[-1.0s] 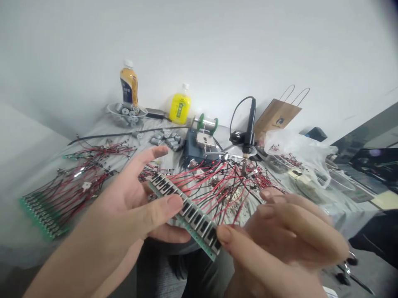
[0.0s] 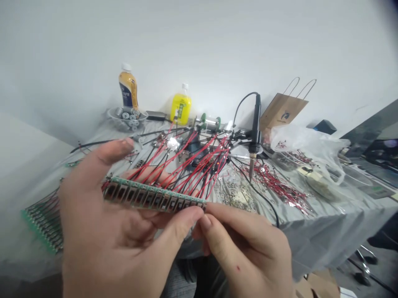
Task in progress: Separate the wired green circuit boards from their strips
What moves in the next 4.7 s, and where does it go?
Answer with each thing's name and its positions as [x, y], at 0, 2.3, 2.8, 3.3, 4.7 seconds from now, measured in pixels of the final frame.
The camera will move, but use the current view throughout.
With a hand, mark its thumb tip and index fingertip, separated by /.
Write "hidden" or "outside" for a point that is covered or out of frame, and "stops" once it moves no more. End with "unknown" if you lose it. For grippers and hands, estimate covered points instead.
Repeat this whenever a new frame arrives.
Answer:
strip of wired green circuit boards: [154, 197] [167, 188] hidden hidden [172, 182]
small green board with red and black wires: [204, 206] [213, 199] [201, 200] hidden hidden
left hand: [202, 204]/[124, 145] [203, 197]/[168, 147] unknown
right hand: [202, 215]/[195, 218] [214, 207]/[209, 221] [202, 205]/[205, 216] [207, 202]/[203, 200] [198, 196]/[195, 205]

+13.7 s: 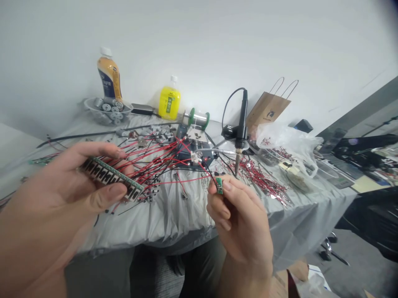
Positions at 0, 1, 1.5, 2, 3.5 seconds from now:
small green board with red and black wires: [220, 186] [190, 180] [189, 184] [194, 187] [211, 192]
left hand: [125, 185]/[111, 155] [123, 181]/[110, 154] [127, 180]/[116, 157] [130, 177]/[117, 157] [128, 174]/[105, 152]
right hand: [220, 180]/[209, 192] [193, 177]/[182, 178] [184, 187]/[187, 186] [189, 191]/[194, 190] [208, 193]/[211, 195]

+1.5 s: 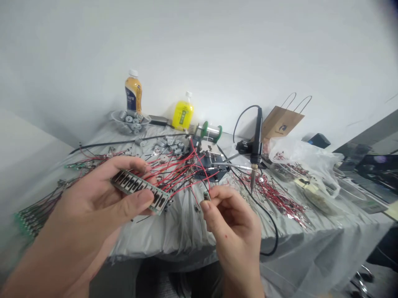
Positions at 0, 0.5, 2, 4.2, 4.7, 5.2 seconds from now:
strip of wired green circuit boards: [141, 191] [144, 189] [141, 184] [152, 190] [135, 178] hidden
small green board with red and black wires: [207, 198] [212, 201] [228, 208] [220, 200] [247, 198] hidden
left hand: [155, 190]/[144, 168] [157, 188]/[145, 168] [156, 186]/[138, 164] [166, 194]/[153, 169] [155, 177]/[136, 157] unknown
right hand: [202, 200]/[205, 199] [206, 204]/[211, 204] [225, 208]/[228, 211] [223, 205]/[215, 202] [251, 197]/[239, 198] [205, 201]/[200, 211]

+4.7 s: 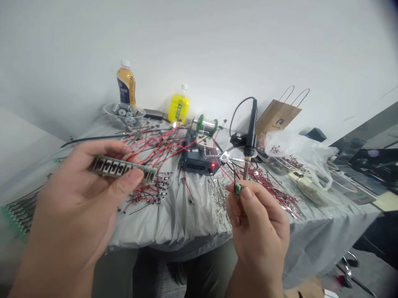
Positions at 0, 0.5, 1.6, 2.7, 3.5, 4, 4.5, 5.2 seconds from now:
strip of wired green circuit boards: [123, 170] hidden [171, 194] [175, 193] [173, 194] [170, 193] [165, 191] [154, 184]
small green board with red and black wires: hidden hidden [196, 195] [199, 196] [197, 199] [193, 200] [186, 201] [185, 198]
right hand: [242, 188]/[230, 189] [198, 194]/[193, 203] [198, 195]/[190, 220] [200, 202]/[202, 224] [201, 206]/[197, 217] [196, 207]/[191, 218] [189, 209]/[190, 226] [186, 206]/[190, 213]

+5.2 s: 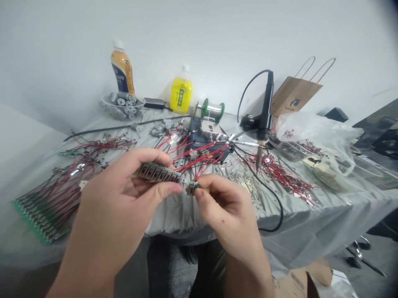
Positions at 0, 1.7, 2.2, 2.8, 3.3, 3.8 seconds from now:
strip of wired green circuit boards: [158, 174] hidden hidden [141, 165] [131, 166] hidden
small green board with red and black wires: [192, 188] [196, 195] [202, 199] [203, 200] [187, 211] [197, 207]
right hand: [194, 196]/[199, 204] [200, 203]/[209, 216] [207, 206]/[215, 218] [209, 207]/[211, 218] [195, 220]/[197, 228] [201, 216]/[203, 223]

